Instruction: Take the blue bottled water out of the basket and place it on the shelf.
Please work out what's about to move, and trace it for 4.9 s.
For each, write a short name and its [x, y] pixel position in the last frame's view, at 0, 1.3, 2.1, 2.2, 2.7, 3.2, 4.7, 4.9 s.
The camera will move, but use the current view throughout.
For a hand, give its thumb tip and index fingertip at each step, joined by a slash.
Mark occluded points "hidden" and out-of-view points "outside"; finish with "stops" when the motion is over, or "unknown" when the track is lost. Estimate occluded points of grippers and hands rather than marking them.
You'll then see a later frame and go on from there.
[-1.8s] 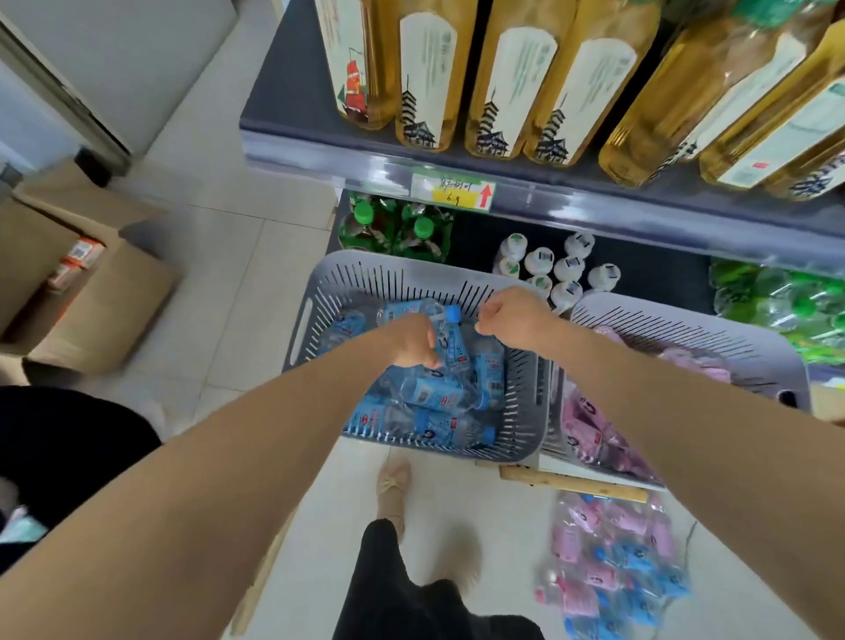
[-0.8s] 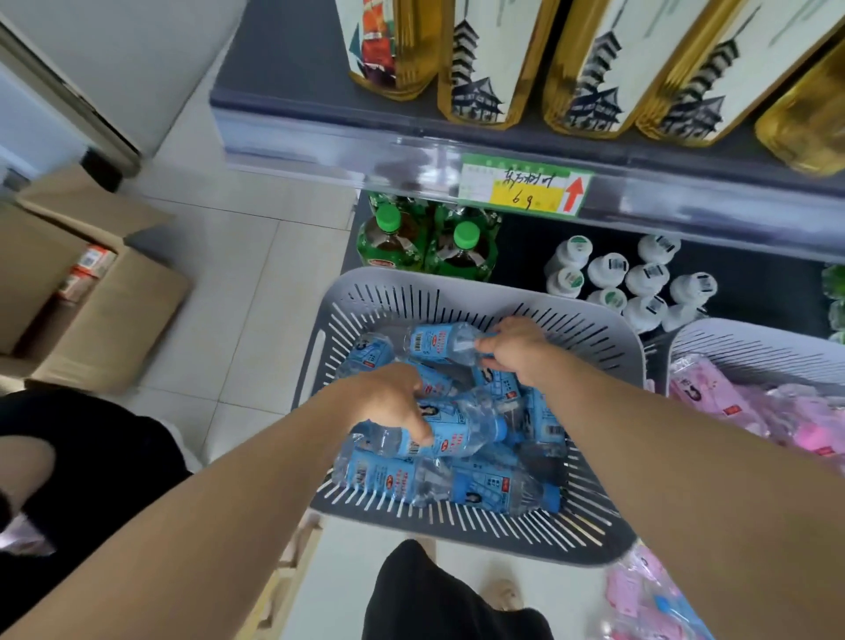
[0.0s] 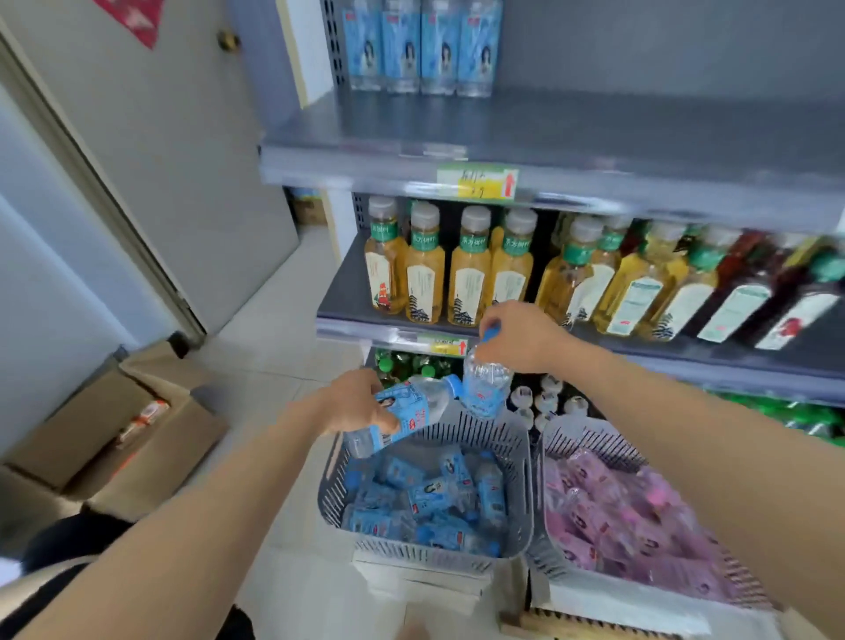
blue-label water bottle: [403, 412] [462, 45] [507, 41] [516, 38] [524, 27] [523, 35] stops
blue-label water bottle: [486, 376] [541, 49] [557, 48] [564, 44] [567, 35] stops
left hand: [397, 426]/[383, 402] [479, 77]/[458, 47] [513, 97]/[500, 71] [520, 87]/[504, 66] [513, 69]/[499, 81] [534, 43]/[531, 45] [417, 509]/[416, 475] [419, 517]/[414, 480]
right hand: [471, 350]/[481, 343] outside [537, 90]/[564, 54] [543, 88]/[569, 54] [563, 73]/[575, 61] [592, 24]/[586, 10] [477, 497]/[480, 494] [474, 504]/[477, 504]

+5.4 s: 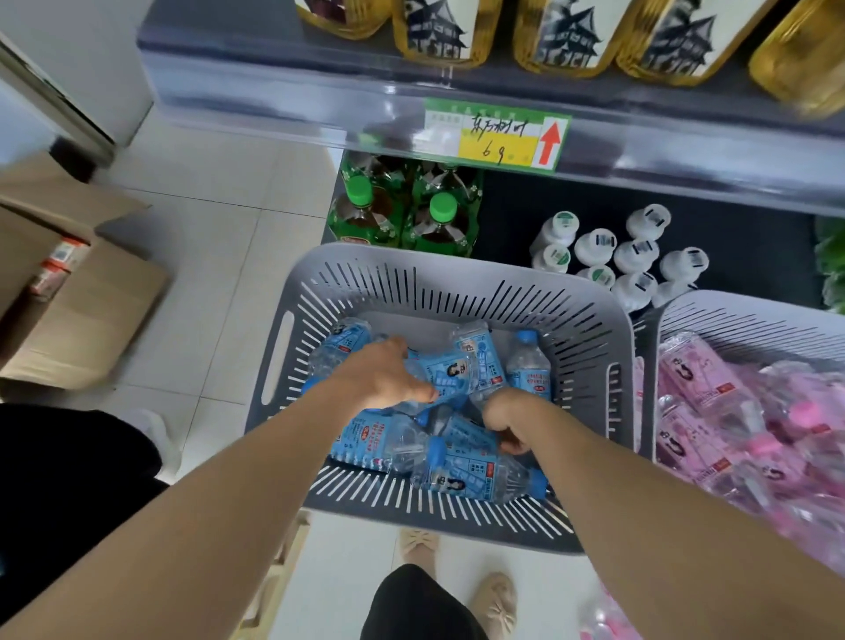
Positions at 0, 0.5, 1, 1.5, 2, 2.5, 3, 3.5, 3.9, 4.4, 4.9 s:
blue-label water bottle: [430, 375] [402, 365] [401, 368] [371, 372] [348, 432] hidden hidden hidden hidden hidden hidden
blue-label water bottle: [380, 439] [380, 439] [389, 430] [362, 466] hidden hidden hidden hidden hidden hidden hidden
left hand: [434, 391]/[404, 343] [395, 384]/[370, 342] [396, 395]/[369, 353] [358, 394]/[331, 331] [293, 277]/[281, 136] unknown
right hand: [494, 424]/[493, 422] [482, 420]/[485, 419] [449, 396]/[447, 402] [424, 394]/[439, 402] unknown

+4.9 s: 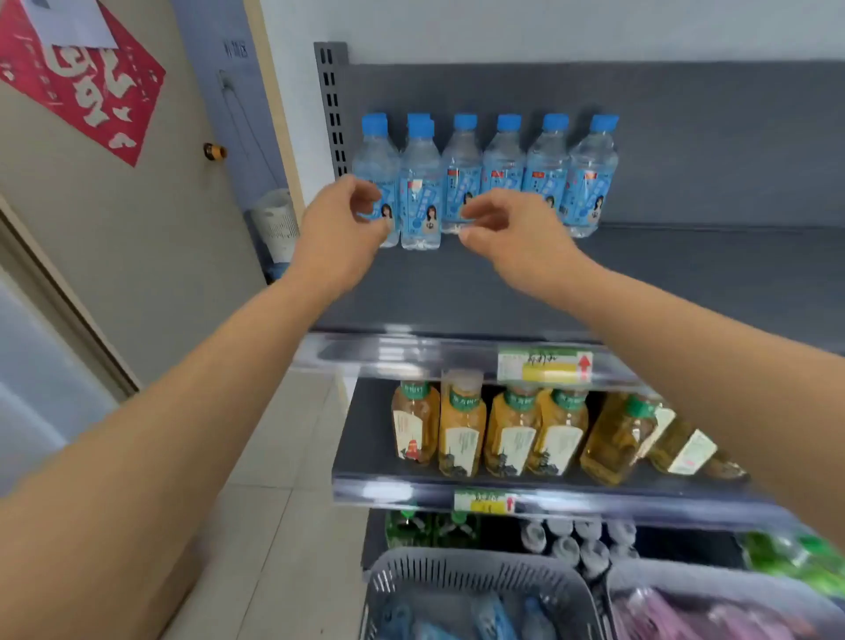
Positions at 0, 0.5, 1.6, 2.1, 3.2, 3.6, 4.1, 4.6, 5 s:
blue-label water bottle: outside outside outside outside [498, 255] [463, 228] [456, 224] [473, 195] [468, 188]
blue-label water bottle: outside outside outside outside [690, 257] [553, 231] [529, 222] [519, 198] [515, 192]
left hand: [383, 217]/[377, 194] [501, 578]/[499, 554] outside [408, 633]/[390, 617] [538, 98]/[495, 133] [472, 141]/[446, 146] [467, 272]/[457, 245] [471, 235]/[447, 237] [467, 232]/[449, 245]
right hand: [460, 227]/[459, 212] [548, 596]/[539, 587] outside outside [730, 104]/[688, 74] [575, 161]/[533, 130] [518, 255]/[538, 208] [514, 238]/[536, 202] [536, 242]/[538, 216]

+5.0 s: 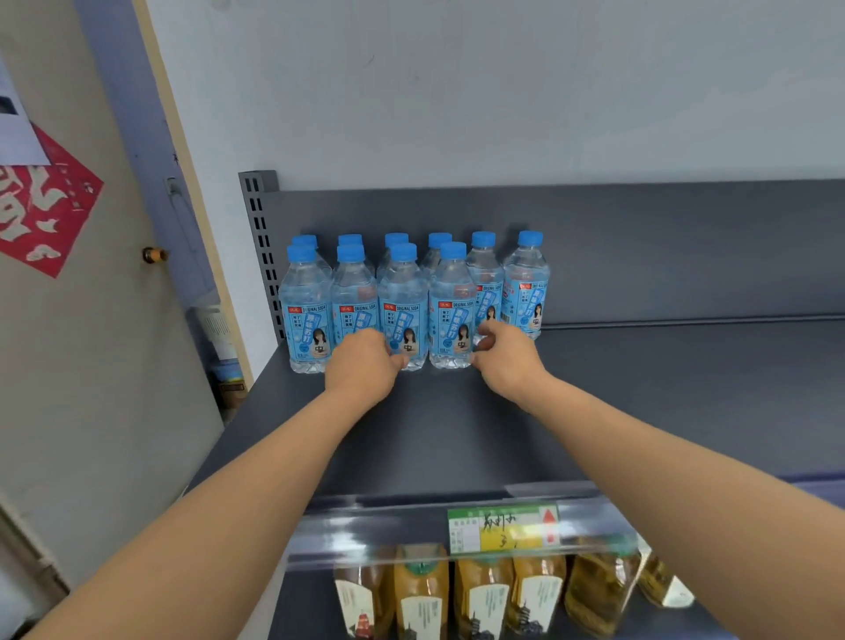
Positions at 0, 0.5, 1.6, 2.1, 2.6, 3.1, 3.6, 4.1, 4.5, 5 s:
blue-label water bottle: [452, 306] [438, 292] stops
blue-label water bottle: outside outside outside outside outside outside outside [497, 509] [464, 376] [465, 354]
blue-label water bottle: outside outside outside outside outside outside outside [692, 519] [593, 378] [545, 353]
left hand: [406, 350]/[388, 365] [529, 540]/[514, 550] outside outside outside outside outside [604, 623]/[554, 530] [498, 404]/[485, 358] [497, 390]/[482, 339]
right hand: [479, 356]/[479, 326] [560, 521]/[537, 505] outside outside outside outside outside outside [660, 312]/[623, 311] [549, 359]/[573, 261]

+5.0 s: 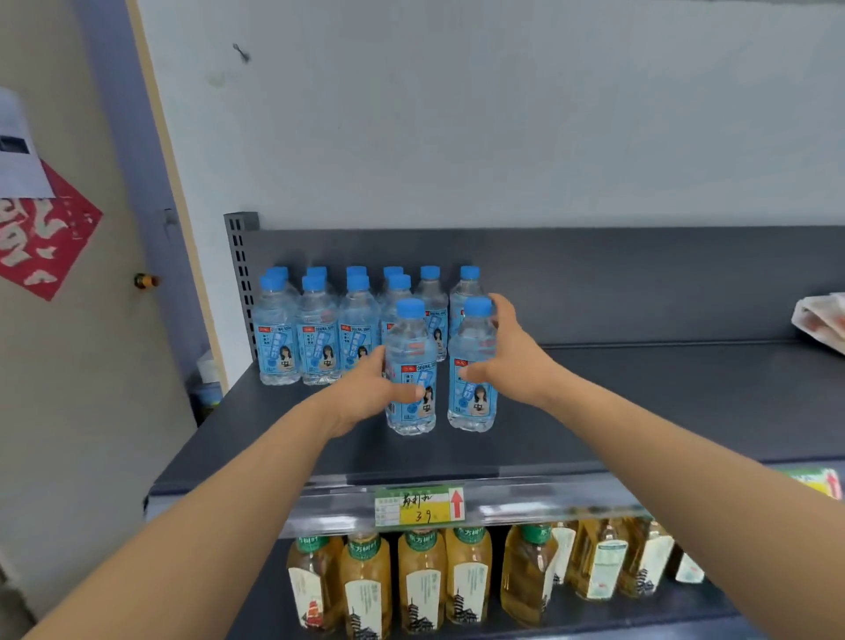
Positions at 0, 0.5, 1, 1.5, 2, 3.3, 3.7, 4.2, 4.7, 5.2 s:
blue-label water bottle: [411, 368] [435, 347] [440, 332] [440, 324] stops
blue-label water bottle: [474, 367] [485, 346] [475, 330] stops
blue-label water bottle: outside outside outside outside outside outside outside outside [359, 624] [294, 444]
blue-label water bottle: outside outside outside outside outside outside outside outside [487, 617] [429, 412]
left hand: [423, 394]/[416, 354] [442, 358]/[424, 337] [441, 342]/[425, 340] [453, 357]/[445, 351] [466, 586]/[466, 579] outside outside outside outside/[362, 600] [316, 464]/[277, 413]
right hand: [461, 368]/[484, 291] [485, 356]/[494, 317] [485, 352]/[490, 319] [498, 352]/[490, 335] [489, 573]/[475, 559] outside outside outside outside/[494, 600] [502, 446]/[416, 373]

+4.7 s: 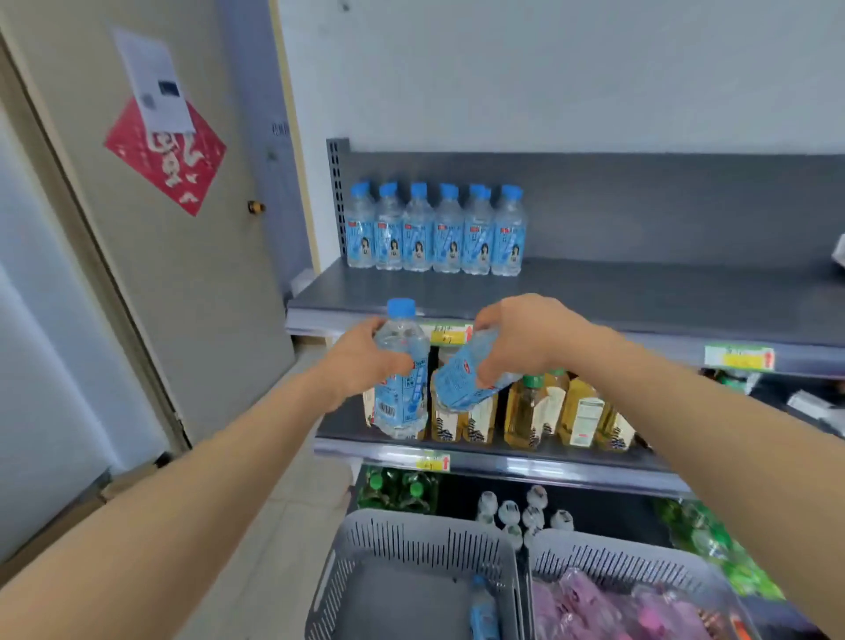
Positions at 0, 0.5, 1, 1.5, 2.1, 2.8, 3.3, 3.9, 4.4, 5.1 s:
blue-label water bottle: [401, 371] [370, 270] [354, 257] [358, 258] [360, 249] [359, 250] [359, 250] hidden hidden hidden
blue-label water bottle: [473, 371] [454, 258] [421, 259] [419, 255] [405, 251] [393, 251] [393, 251] hidden hidden hidden
blue-label water bottle: outside outside outside outside outside outside outside outside outside [403, 561]
blue-label water bottle: [483, 611] [483, 611] [483, 611] [483, 611] [483, 611] [483, 611] [483, 611] [478, 609] [486, 624] [464, 563]
left hand: [409, 370]/[403, 339] [383, 256]/[364, 236] [371, 244]/[342, 225] [362, 261]/[342, 239] [365, 262]/[342, 243] [347, 253]/[346, 240] [420, 461]/[425, 452] [382, 635]/[385, 631] outside [412, 576]/[404, 539]
right hand: [476, 382]/[469, 333] [480, 250]/[439, 214] [434, 233]/[397, 236] [401, 252]/[414, 190] [390, 256]/[404, 235] [413, 260]/[413, 247] [449, 458]/[444, 456] [466, 620]/[480, 616] [465, 634]/[498, 613] [456, 570]/[463, 547]

